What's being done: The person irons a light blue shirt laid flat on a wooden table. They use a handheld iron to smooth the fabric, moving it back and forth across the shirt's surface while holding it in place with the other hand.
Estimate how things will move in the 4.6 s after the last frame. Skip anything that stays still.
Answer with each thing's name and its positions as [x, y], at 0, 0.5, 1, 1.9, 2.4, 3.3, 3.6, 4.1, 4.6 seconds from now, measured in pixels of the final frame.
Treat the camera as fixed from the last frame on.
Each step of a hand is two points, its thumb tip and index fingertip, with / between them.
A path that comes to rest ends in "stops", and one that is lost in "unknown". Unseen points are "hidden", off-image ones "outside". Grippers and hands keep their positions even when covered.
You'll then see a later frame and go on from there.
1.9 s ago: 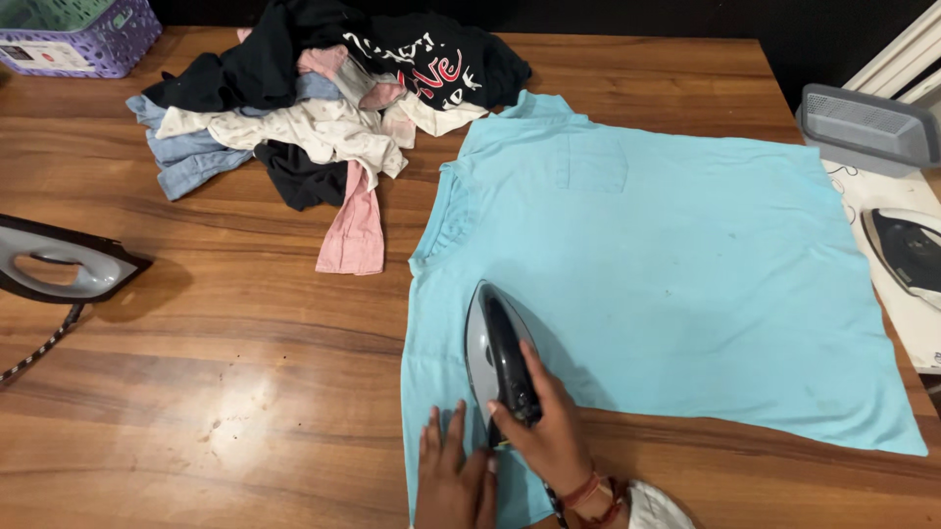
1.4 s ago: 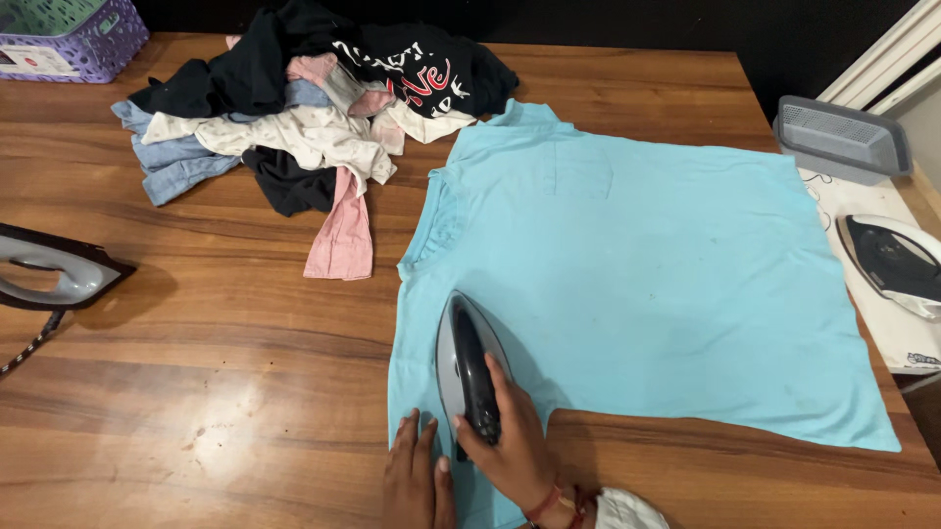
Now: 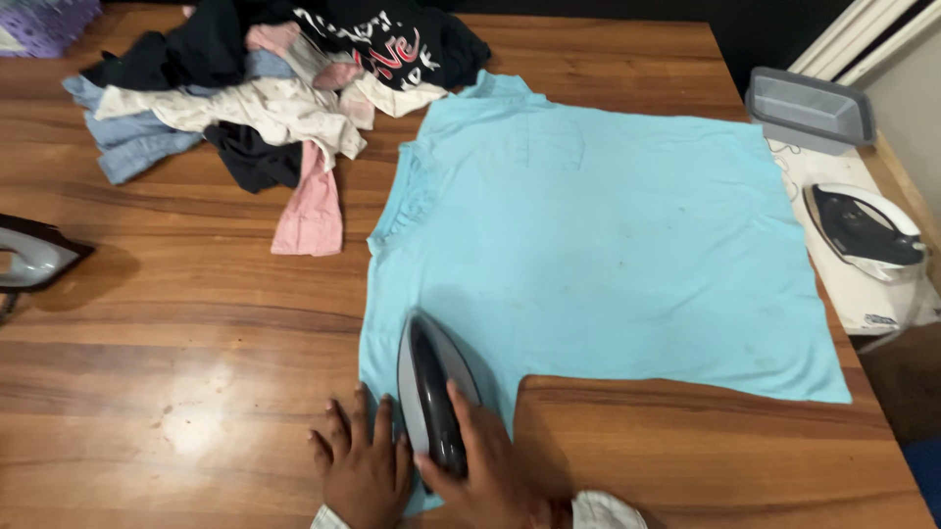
black and gray clothes iron: [435, 391] [473, 352] [491, 325] [603, 295] [681, 297] [751, 308] [784, 309] [811, 313] [732, 290]
left hand: [408, 441]/[385, 393] [441, 412]/[419, 368] [450, 413]/[424, 367] [447, 413]/[421, 367] [442, 399]/[424, 354] [572, 306]/[561, 261] [572, 303]/[560, 260] stops
right hand: [420, 461]/[457, 383] [457, 411]/[499, 341] [481, 371]/[522, 308] [605, 322]/[644, 279] [679, 320]/[724, 287] [754, 326]/[809, 305] [791, 322]/[852, 307] [822, 330]/[872, 325] [748, 307]/[791, 286]

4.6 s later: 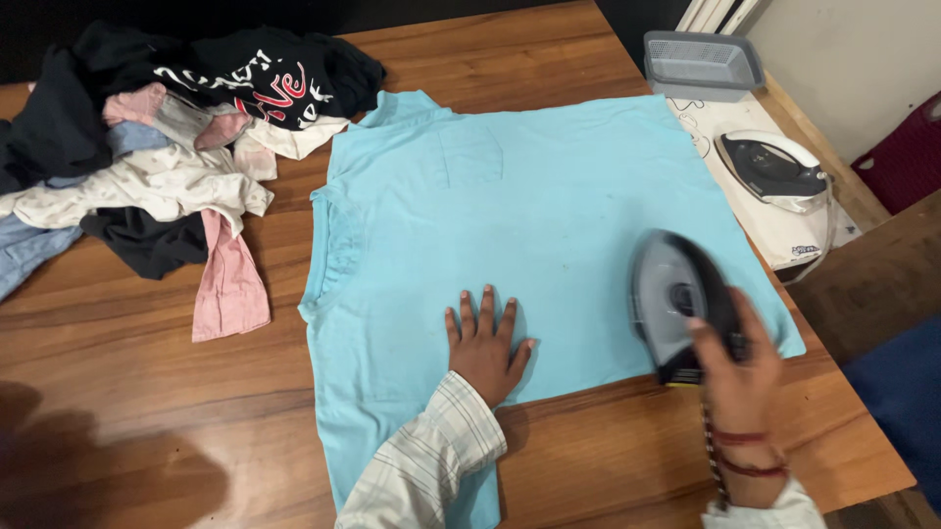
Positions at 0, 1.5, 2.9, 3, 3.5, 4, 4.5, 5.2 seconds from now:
black and gray clothes iron: [681, 306] [533, 261] [548, 273] [550, 284] [561, 267] [587, 294] [605, 307] [643, 291]
left hand: [530, 340]/[510, 301] [513, 333]/[494, 302] stops
right hand: [699, 323]/[732, 291] [533, 275]/[558, 229] [549, 276]/[573, 236] [549, 291]/[576, 249] [563, 265]/[589, 231] [591, 299]/[617, 260] [611, 312]/[637, 271] [652, 295]/[680, 261]

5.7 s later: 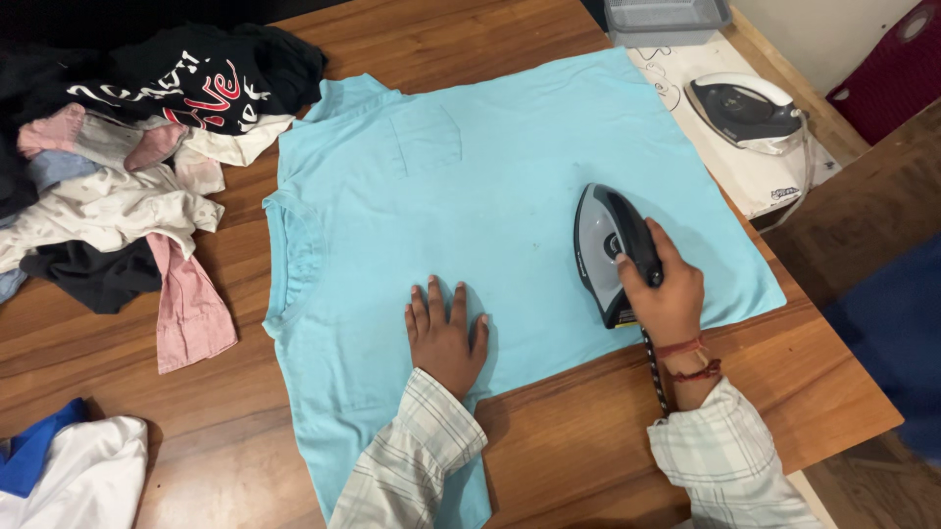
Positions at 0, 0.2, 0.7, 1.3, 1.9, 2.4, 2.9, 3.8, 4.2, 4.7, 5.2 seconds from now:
black and gray clothes iron: [616, 254] [624, 240] [636, 252] [611, 258] [554, 264] [516, 280] [486, 266] [403, 278] [394, 288] [400, 295] [455, 269]
left hand: [482, 318]/[458, 284] [483, 318]/[459, 285] [483, 320]/[461, 285] [483, 318]/[459, 283] [488, 313]/[463, 281] [493, 309]/[463, 279] [440, 299]/[417, 274] [358, 306]/[329, 283] stops
right hand: [624, 256]/[650, 217] [632, 243]/[659, 206] [641, 255]/[672, 220] [618, 267]/[640, 223] [560, 277]/[572, 226] [519, 294]/[524, 242] [486, 278]/[499, 229] [396, 298]/[404, 246] [385, 316]/[391, 260] [397, 312]/[402, 259] [459, 278]/[467, 231]

